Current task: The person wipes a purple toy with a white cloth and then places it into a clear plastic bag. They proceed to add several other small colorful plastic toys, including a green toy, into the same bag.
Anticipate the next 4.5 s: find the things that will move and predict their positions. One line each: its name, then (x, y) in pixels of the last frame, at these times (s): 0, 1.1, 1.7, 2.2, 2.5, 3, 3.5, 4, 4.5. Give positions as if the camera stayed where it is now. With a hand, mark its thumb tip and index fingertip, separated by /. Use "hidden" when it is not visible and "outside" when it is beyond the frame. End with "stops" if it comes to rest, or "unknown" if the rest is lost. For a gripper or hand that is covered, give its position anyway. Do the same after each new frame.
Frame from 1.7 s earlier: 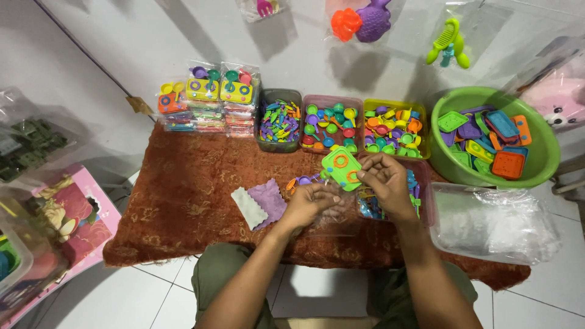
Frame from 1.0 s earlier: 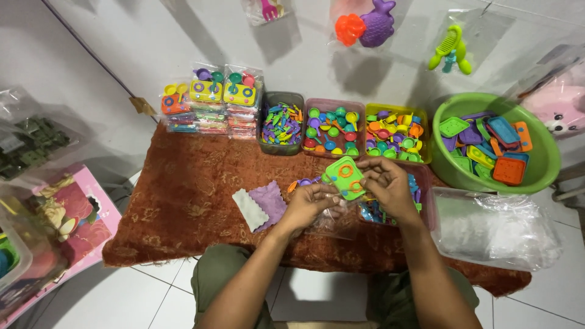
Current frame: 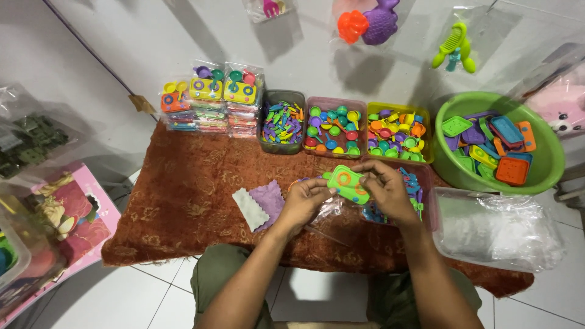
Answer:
green toy stove: (349, 184) (339, 189) (329, 187) (326, 184) (326, 177) (326, 175) (329, 181) (319, 195) (297, 194)
clear plastic bag: (331, 214) (337, 201) (329, 196) (326, 190) (326, 183) (329, 173) (328, 166) (323, 168) (287, 167)
left hand: (333, 193)/(333, 183) (324, 185)/(323, 176) (323, 185)/(318, 172) (316, 180)/(309, 157) (326, 200)/(318, 166) (326, 201)/(319, 169) (318, 207)/(304, 164) (340, 216)/(307, 162) (283, 165)/(287, 153)
right hand: (362, 180)/(355, 169) (346, 189)/(348, 178) (340, 188)/(341, 180) (342, 181)/(343, 178) (335, 165)/(341, 169) (331, 171)/(335, 167) (337, 157)/(339, 155) (325, 153)/(330, 153) (337, 180)/(335, 178)

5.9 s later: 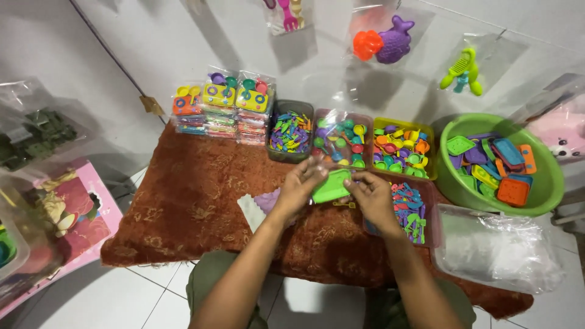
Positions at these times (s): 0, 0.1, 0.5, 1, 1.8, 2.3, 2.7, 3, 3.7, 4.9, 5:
green toy stove: (331, 186) (335, 182) (343, 193) (351, 179) (316, 195) (327, 212) (327, 229) (322, 214) (330, 234) stops
clear plastic bag: (335, 151) (339, 141) (347, 157) (355, 171) (324, 170) (334, 185) (332, 202) (333, 195) (339, 206) stops
small purple toy utensils: hidden hidden hidden hidden (363, 178) (359, 190) (365, 182) (388, 171) (369, 177) (359, 182) (359, 182)
left hand: (325, 174)/(321, 158) (328, 179)/(326, 167) (328, 183)/(329, 176) (336, 190)/(329, 171) (323, 175)/(328, 171) (329, 190)/(340, 176) (335, 186)/(340, 182) (338, 189)/(341, 188) (350, 201)/(353, 196) (353, 205)/(353, 191) (352, 205)/(351, 190)
right hand: (346, 183)/(346, 176) (353, 178)/(355, 171) (357, 177)/(360, 175) (366, 170)/(370, 173) (358, 185)/(358, 167) (361, 188)/(355, 183) (366, 181)/(363, 172) (390, 171)/(400, 160) (374, 184)/(372, 171) (364, 189)/(361, 180) (365, 188)/(362, 178)

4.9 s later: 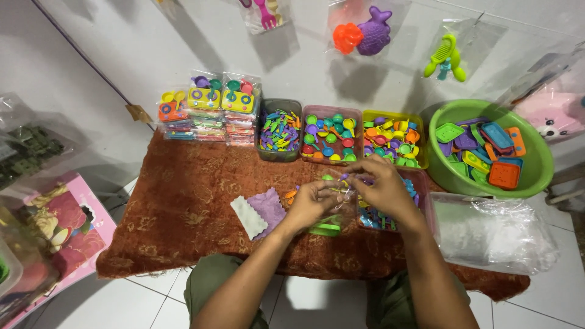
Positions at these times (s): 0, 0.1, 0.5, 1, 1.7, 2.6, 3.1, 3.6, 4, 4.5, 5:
green toy stove: (324, 229) (324, 229) (323, 229) (323, 229) (321, 230) (321, 229) (331, 195) (332, 212) (331, 211) (334, 200) (334, 200)
clear plastic bag: (331, 203) (331, 203) (331, 202) (331, 201) (329, 199) (328, 197) (331, 178) (346, 175) (347, 172) (340, 171) (337, 166)
small purple toy utensils: (346, 176) (346, 176) (344, 177) (340, 179) (344, 178) (338, 188) (337, 178) (350, 173) (337, 185) (332, 188) (327, 184)
left hand: (342, 199)/(342, 185) (341, 200)/(340, 185) (343, 203)/(340, 182) (341, 200)/(339, 180) (340, 197)/(339, 179) (330, 185)/(334, 175) (330, 184)/(325, 157) (334, 211)/(343, 197) (332, 207)/(337, 196) (332, 197)/(335, 185) (329, 191)/(333, 186)
right hand: (351, 182)/(347, 174) (352, 182)/(349, 172) (351, 181)/(348, 171) (347, 184)/(343, 173) (351, 180)/(348, 173) (341, 185)/(340, 182) (342, 176)/(338, 167) (360, 154)/(352, 148) (350, 177)/(346, 164) (340, 190)/(341, 172) (336, 187)/(338, 180)

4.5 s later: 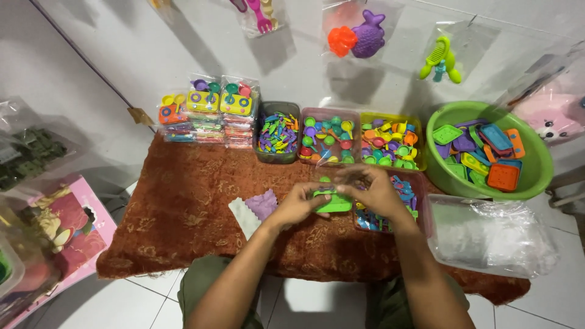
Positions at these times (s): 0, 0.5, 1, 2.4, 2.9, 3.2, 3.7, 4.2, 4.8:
green toy stove: (333, 201) (333, 201) (332, 199) (334, 193) (333, 194) (332, 195) (306, 220) (272, 191) (290, 202)
clear plastic bag: (338, 172) (336, 167) (337, 165) (343, 167) (342, 169) (332, 171) (309, 181) (270, 162) (291, 169)
small purple toy utensils: (331, 189) (326, 185) (328, 181) (334, 187) (333, 195) (325, 205) (310, 222) hidden hidden
left hand: (331, 198)/(334, 186) (328, 192)/(332, 187) (327, 190)/(328, 185) (319, 188)/(326, 183) (319, 189)/(326, 182) (330, 186)/(331, 168) (305, 168)/(314, 162) (262, 158)/(272, 147) (289, 171)/(296, 151)
right hand: (339, 191)/(339, 173) (335, 188)/(336, 181) (335, 181)/(335, 176) (338, 177)/(340, 168) (342, 172)/(344, 168) (331, 184)/(332, 178) (311, 204)/(307, 186) (288, 214)/(284, 208) (342, 182)/(335, 176)

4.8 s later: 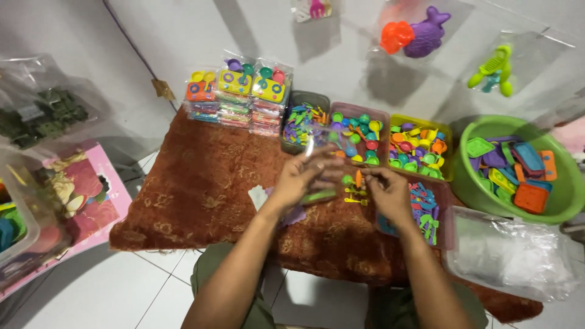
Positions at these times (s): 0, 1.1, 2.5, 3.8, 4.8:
green toy stove: (319, 196) (341, 221) (351, 217) (362, 216) (362, 205)
clear plastic bag: (324, 163) (351, 194) (356, 194) (377, 184) (376, 175)
small orange toy utensils: (358, 178) (380, 165) (372, 177) (382, 174) (369, 195)
left hand: (322, 165)/(331, 145) (357, 191)/(366, 185) (356, 203)/(358, 183) (355, 218)/(360, 203) (349, 208)/(357, 198)
right hand: (369, 182)/(362, 175) (390, 173)/(390, 164) (377, 170)/(373, 165) (393, 166)/(388, 161) (376, 176)/(377, 170)

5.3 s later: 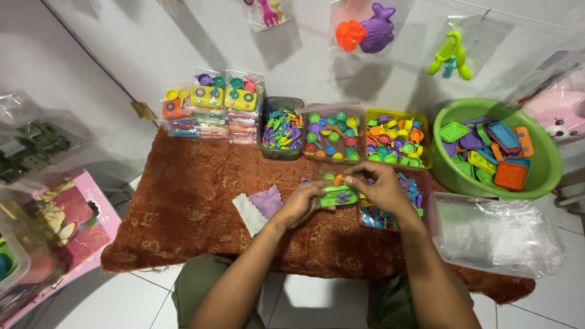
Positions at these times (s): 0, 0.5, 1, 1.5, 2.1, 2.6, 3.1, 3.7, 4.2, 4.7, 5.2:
green toy stove: (338, 196) (338, 196) (338, 193) (339, 192) (339, 191) (339, 195) (340, 194) (339, 192) (339, 189) (337, 181) (336, 180)
clear plastic bag: (338, 163) (337, 160) (338, 157) (341, 152) (343, 147) (343, 151) (343, 151) (341, 151) (336, 147) (337, 146) (339, 142)
left hand: (322, 193)/(333, 180) (324, 194)/(334, 183) (326, 194)/(335, 184) (325, 188)/(333, 179) (322, 182)/(331, 175) (325, 184)/(334, 177) (325, 184)/(334, 178) (325, 181)/(333, 177) (326, 177)/(331, 173) stops

